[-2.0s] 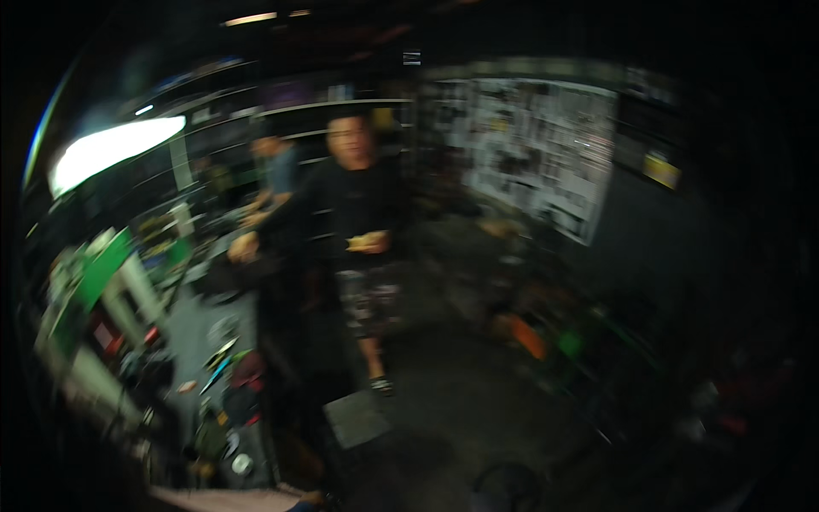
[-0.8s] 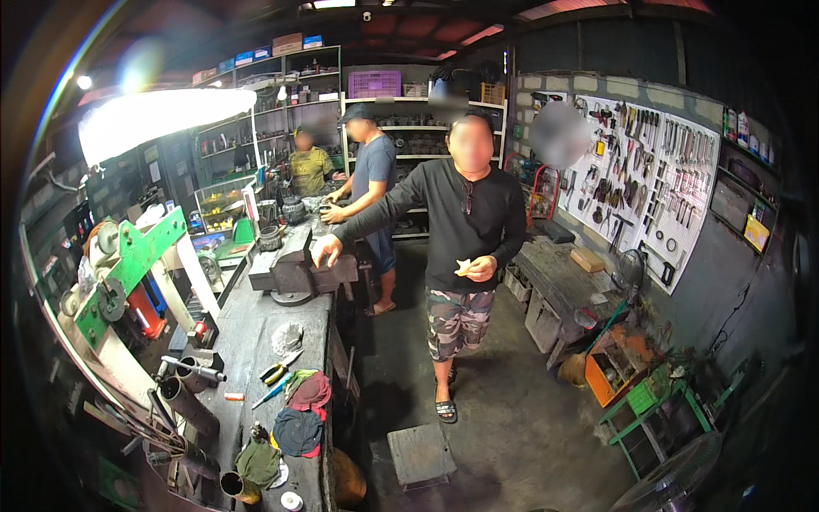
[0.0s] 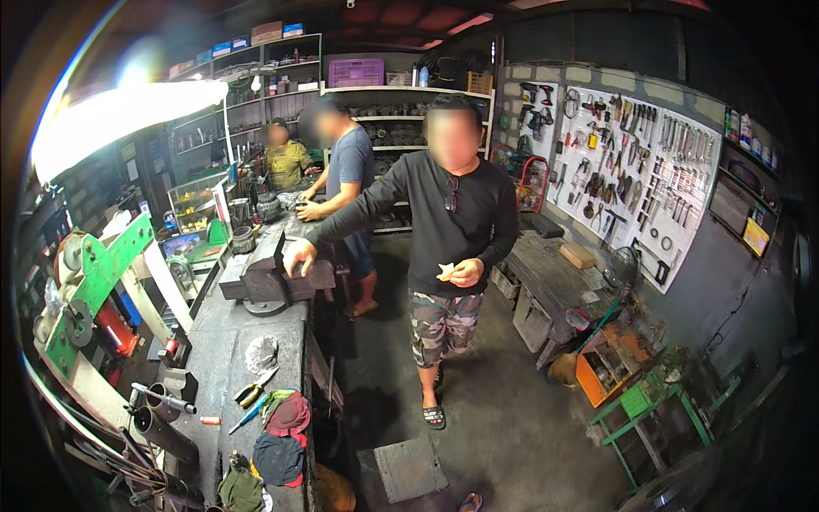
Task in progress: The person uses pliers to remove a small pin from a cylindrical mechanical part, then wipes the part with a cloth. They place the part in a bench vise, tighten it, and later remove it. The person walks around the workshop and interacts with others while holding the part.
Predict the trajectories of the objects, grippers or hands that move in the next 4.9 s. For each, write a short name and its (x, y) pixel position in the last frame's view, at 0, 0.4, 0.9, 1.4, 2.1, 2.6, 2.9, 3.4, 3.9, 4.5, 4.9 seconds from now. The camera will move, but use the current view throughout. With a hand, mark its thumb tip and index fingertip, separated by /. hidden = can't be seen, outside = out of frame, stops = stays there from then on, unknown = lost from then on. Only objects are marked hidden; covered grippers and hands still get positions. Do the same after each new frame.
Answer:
cylindrical metal part: hidden (391, 503) (524, 373) (520, 278) (507, 234) (483, 279) (487, 262) (471, 259) (490, 329) (454, 297) (434, 279)
small metal pin: hidden (486, 464) hidden hidden (564, 297) (558, 262) (539, 252) (536, 240) (515, 232) (490, 223) (470, 203)
left hand: (361, 508)/(356, 511) (399, 498)/(394, 502) (515, 348)/(521, 357) (505, 258)/(518, 263) (502, 219)/(505, 225) (476, 271)/(481, 275) (482, 256)/(485, 258) (480, 262)/(469, 262) (492, 324)/(491, 332) (463, 303)/(465, 305) (436, 278)/(438, 281)
right hand: outside (486, 463)/(485, 466) (577, 376)/(565, 373) (582, 361)/(575, 369) (563, 294)/(561, 303) (556, 258)/(556, 266) (539, 248)/(540, 256) (535, 238)/(535, 243) (533, 226)/(533, 230) (489, 221)/(489, 225) (469, 202)/(469, 205)

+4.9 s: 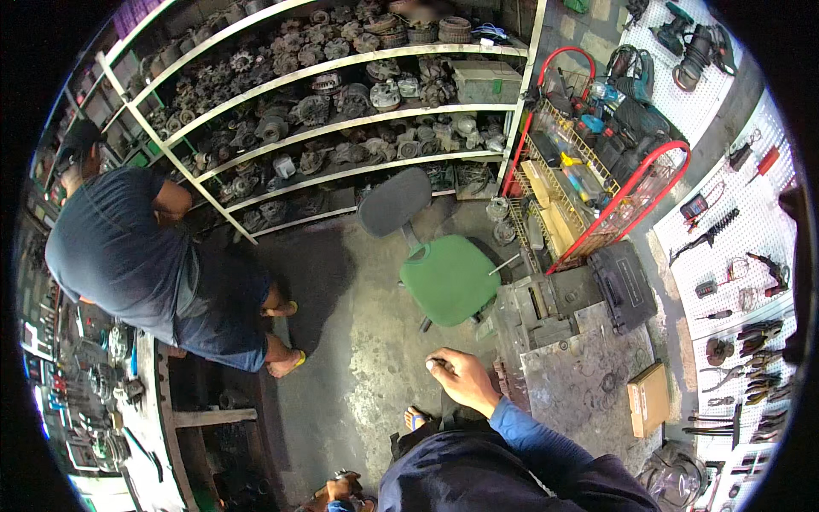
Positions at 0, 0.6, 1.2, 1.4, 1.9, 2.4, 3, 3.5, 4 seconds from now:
cylindrical metal part: (347, 480) (374, 487) (406, 494) (411, 495) (424, 499) (436, 501) (449, 486) (457, 502) (450, 492)
small metal pin: (434, 361) (418, 270) (387, 267) (382, 267) (369, 268) (357, 269) hidden hidden hidden
left hand: (352, 476)/(356, 476) (354, 457)/(360, 458) (400, 479)/(407, 479) (403, 478)/(409, 478) (397, 470)/(404, 470) (433, 491)/(438, 498) (447, 478)/(451, 484) (448, 496)/(455, 497) (441, 487)/(450, 490)
right hand: (429, 366)/(431, 361) (418, 269)/(420, 273) (385, 268)/(388, 272) (377, 285)/(379, 289) (363, 281)/(365, 283) (355, 270)/(356, 273) (323, 384)/(325, 384) (301, 443)/(301, 439) (314, 441)/(314, 437)

